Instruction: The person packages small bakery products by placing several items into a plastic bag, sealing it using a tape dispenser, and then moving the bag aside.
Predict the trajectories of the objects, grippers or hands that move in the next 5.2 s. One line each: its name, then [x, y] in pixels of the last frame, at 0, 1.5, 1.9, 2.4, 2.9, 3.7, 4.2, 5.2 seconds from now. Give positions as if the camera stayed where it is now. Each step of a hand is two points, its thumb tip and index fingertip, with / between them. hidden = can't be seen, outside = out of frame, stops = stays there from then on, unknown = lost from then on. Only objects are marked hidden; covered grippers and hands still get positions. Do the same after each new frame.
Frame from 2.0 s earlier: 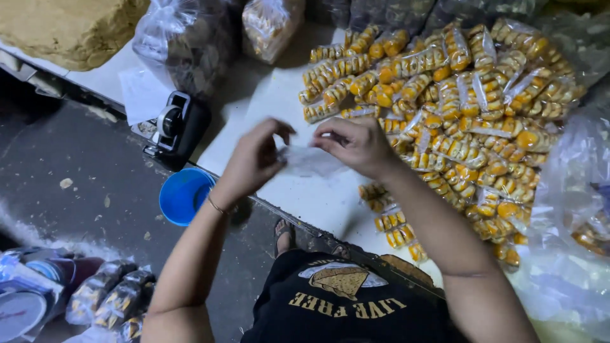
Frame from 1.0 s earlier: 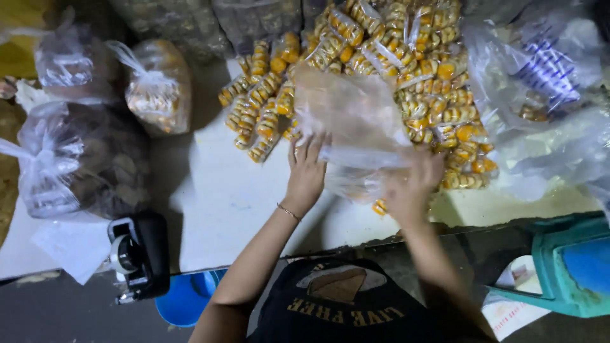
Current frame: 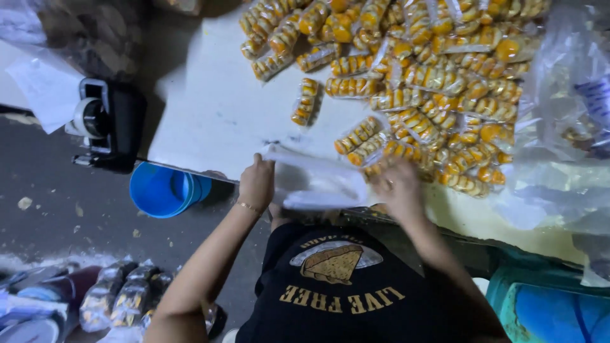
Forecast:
clear plastic bag: [315, 181] [285, 161] [280, 163] [285, 162] [275, 149] [268, 144] [273, 147] [273, 146]
wrapped pack of yellow pastries: [351, 88] [277, 70] [220, 162] hidden hidden hidden hidden hidden
wrapped pack of yellow pastries: [356, 135] [356, 135] [356, 135] [294, 129] [281, 148] [274, 139] hidden hidden
wrapped pack of yellow pastries: [368, 148] [368, 148] [368, 148] [368, 148] [360, 148] [348, 149] [301, 176] hidden
left hand: [263, 180]/[271, 158] [249, 132]/[264, 127] [246, 129]/[263, 124] [250, 125]/[264, 124] [245, 115]/[259, 116] [240, 115]/[260, 110] [242, 113]/[263, 107] [246, 118]/[266, 105]
right hand: [375, 190]/[373, 169] [332, 106]/[320, 87] [291, 166]/[269, 158] [286, 126]/[278, 116] [311, 71]/[309, 55] [343, 139]/[333, 133] [296, 189]/[289, 182] [373, 168]/[364, 151]

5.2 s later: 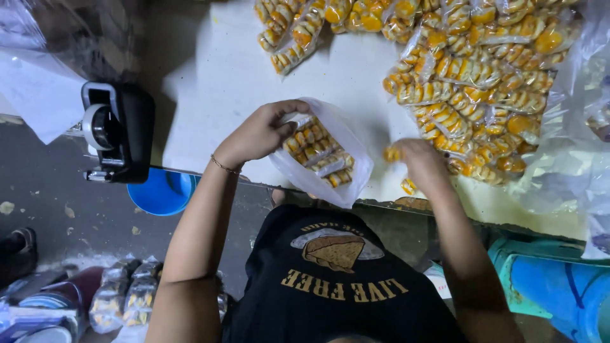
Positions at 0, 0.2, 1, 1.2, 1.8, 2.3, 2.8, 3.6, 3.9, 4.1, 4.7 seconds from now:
clear plastic bag: [322, 154] [323, 154] [327, 151] [326, 152] [320, 142] [321, 150] [322, 146] [329, 154] [334, 164] stops
wrapped pack of yellow pastries: [396, 153] [315, 157] hidden hidden hidden hidden hidden hidden hidden hidden hidden
wrapped pack of yellow pastries: hidden hidden [424, 114] [424, 114] [424, 114] [410, 118] [332, 176] hidden hidden hidden hidden
wrapped pack of yellow pastries: hidden hidden hidden hidden hidden hidden hidden [417, 148] [410, 151] [410, 135] [333, 165]
wrapped pack of yellow pastries: hidden hidden hidden hidden hidden hidden hidden [436, 92] [436, 92] [436, 92] [424, 97]
left hand: [293, 126]/[312, 110] [294, 125]/[317, 110] [294, 116]/[320, 106] [294, 119]/[321, 108] [293, 108]/[317, 96] [289, 106]/[316, 99] [290, 99]/[316, 90] [299, 119]/[316, 104] [303, 123]/[315, 105] [307, 125]/[320, 102] [305, 124]/[321, 102]
right hand: [409, 164]/[398, 147] [340, 164]/[331, 154] [318, 147]/[308, 142] [423, 121]/[424, 102] [309, 146]/[308, 146] [417, 111]/[424, 105] [330, 182]/[320, 162] [334, 179]/[335, 178] [413, 157]/[409, 141] [406, 146]/[413, 121] [423, 96]/[424, 89]

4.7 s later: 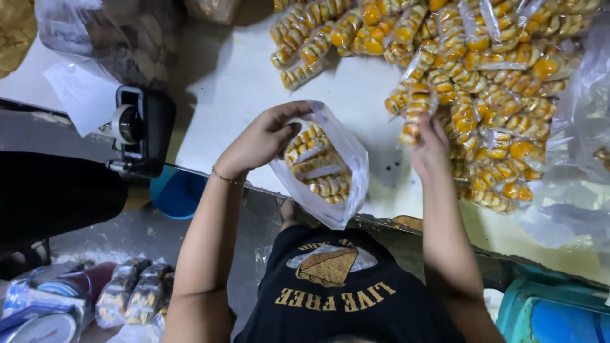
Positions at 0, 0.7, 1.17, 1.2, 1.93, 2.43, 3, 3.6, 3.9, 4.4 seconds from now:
clear plastic bag: [322, 167] [311, 150] [317, 144] [314, 144] [325, 162] [321, 153] [313, 148] [331, 155] [338, 153] [338, 156]
wrapped pack of yellow pastries: hidden [414, 104] [303, 138] [303, 138] hidden hidden hidden hidden hidden hidden
wrapped pack of yellow pastries: hidden hidden [374, 85] [374, 85] [326, 182] [321, 161] hidden hidden hidden hidden
wrapped pack of yellow pastries: hidden hidden [445, 144] [445, 144] [445, 144] [420, 153] hidden hidden hidden hidden
wrapped pack of yellow pastries: hidden hidden hidden hidden hidden [402, 79] [402, 79] [407, 82] [412, 131] [327, 134]
left hand: [294, 128]/[311, 110] [286, 115]/[315, 99] [290, 111]/[320, 93] [288, 110]/[318, 92] [295, 105]/[319, 98] [302, 104]/[327, 94] [289, 112]/[324, 98] [302, 118]/[322, 129] [318, 118]/[339, 106] [312, 109]/[347, 105]
right hand: [417, 114]/[420, 108] [413, 122]/[428, 118] [314, 162]/[302, 164] [333, 149]/[323, 144] [368, 135]/[367, 131] [437, 148]/[410, 135] [444, 106]/[460, 98] [377, 106]/[393, 90] [406, 137]/[404, 114] [429, 96]/[466, 73]

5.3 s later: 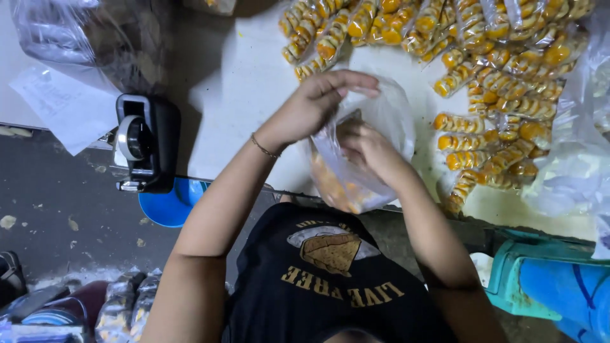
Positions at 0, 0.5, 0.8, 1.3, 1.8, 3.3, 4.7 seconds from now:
clear plastic bag: [360, 148] [383, 154] [395, 152] [354, 159] [374, 158] [384, 173] [377, 165]
left hand: [347, 85]/[372, 82] [357, 53]/[399, 54] [378, 48]/[420, 57] [310, 137]/[313, 155] [341, 149]/[327, 161] [394, 153]/[388, 156] [399, 172]/[386, 174]
right hand: [338, 143]/[333, 137] [415, 229]/[416, 231] [406, 229]/[413, 231] [397, 153]/[402, 154] [423, 148]/[408, 147] [391, 149]/[383, 132] [415, 166]/[413, 153]

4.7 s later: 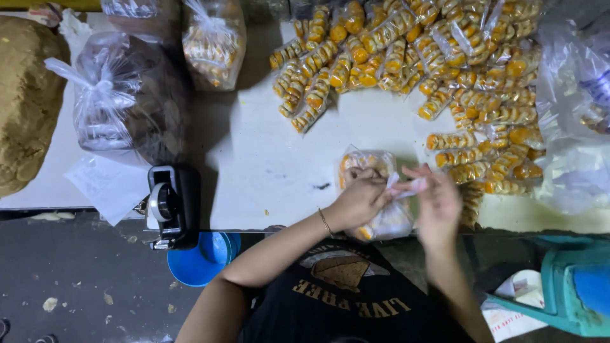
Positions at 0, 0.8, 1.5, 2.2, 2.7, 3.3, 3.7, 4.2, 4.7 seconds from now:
clear plastic bag: [374, 192] [375, 197] [374, 194] [376, 194] [208, 128] [200, 120] stops
clear plastic bag: hidden hidden hidden hidden hidden [463, 113] [434, 164] [433, 197] [393, 194]
clear plastic bag: hidden hidden hidden hidden hidden hidden hidden [504, 130] [491, 168]
left hand: [395, 196]/[386, 200] [403, 200]/[394, 199] [394, 203]/[389, 201] [406, 198]/[389, 207] [174, 93]/[179, 109] [433, 198]/[425, 150] [406, 155]/[401, 158] [367, 201]/[353, 181] [387, 171]/[369, 148]
right hand: [407, 188]/[402, 176] [430, 183]/[429, 175] [400, 190]/[396, 190] [400, 199]/[392, 199] [390, 203]/[382, 190] [414, 167]/[421, 172] [486, 138]/[464, 126] [591, 112]/[590, 106] [492, 161]/[534, 142]

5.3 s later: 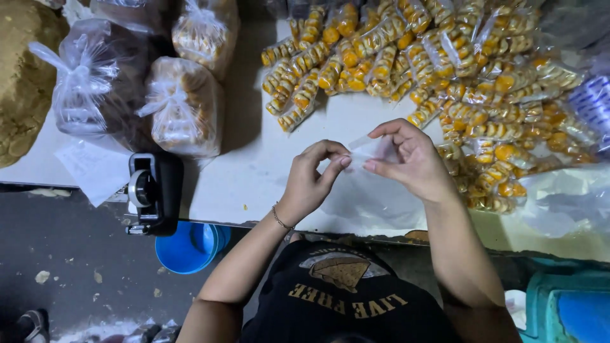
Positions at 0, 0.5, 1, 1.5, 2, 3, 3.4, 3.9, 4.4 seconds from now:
clear plastic bag: [370, 176] [410, 227] [370, 140] [324, 191] [352, 203] [379, 206] [369, 204] [368, 197] [375, 191]
wrapped pack of yellow pastries: [454, 214] [454, 214] [454, 214] [454, 214] [454, 214] [393, 215] hidden hidden hidden
wrapped pack of yellow pastries: [453, 185] [453, 185] [453, 185] [453, 185] [453, 185] [452, 183] [382, 215] hidden hidden
wrapped pack of yellow pastries: [445, 169] [445, 169] [445, 169] [445, 169] [445, 169] [445, 169] [445, 169] [368, 194] [375, 192]
wrapped pack of yellow pastries: [438, 151] [438, 151] [438, 151] [438, 151] [438, 151] [438, 151] [438, 151] [438, 151] [424, 154]
left hand: [352, 159]/[351, 155] [350, 202]/[346, 214] [349, 206]/[351, 196] [277, 197]/[279, 179] [321, 189]/[320, 178] [348, 176]/[351, 175] [342, 172]/[348, 170] [346, 171]/[356, 163] [354, 161]/[362, 159]
right hand: [365, 169]/[370, 138] [530, 186]/[522, 201] [411, 188]/[425, 190] [358, 175]/[351, 164] [375, 237]/[373, 225] [447, 193]/[441, 180] [382, 220]/[375, 214] [377, 196]/[377, 182] [410, 166]/[429, 149]

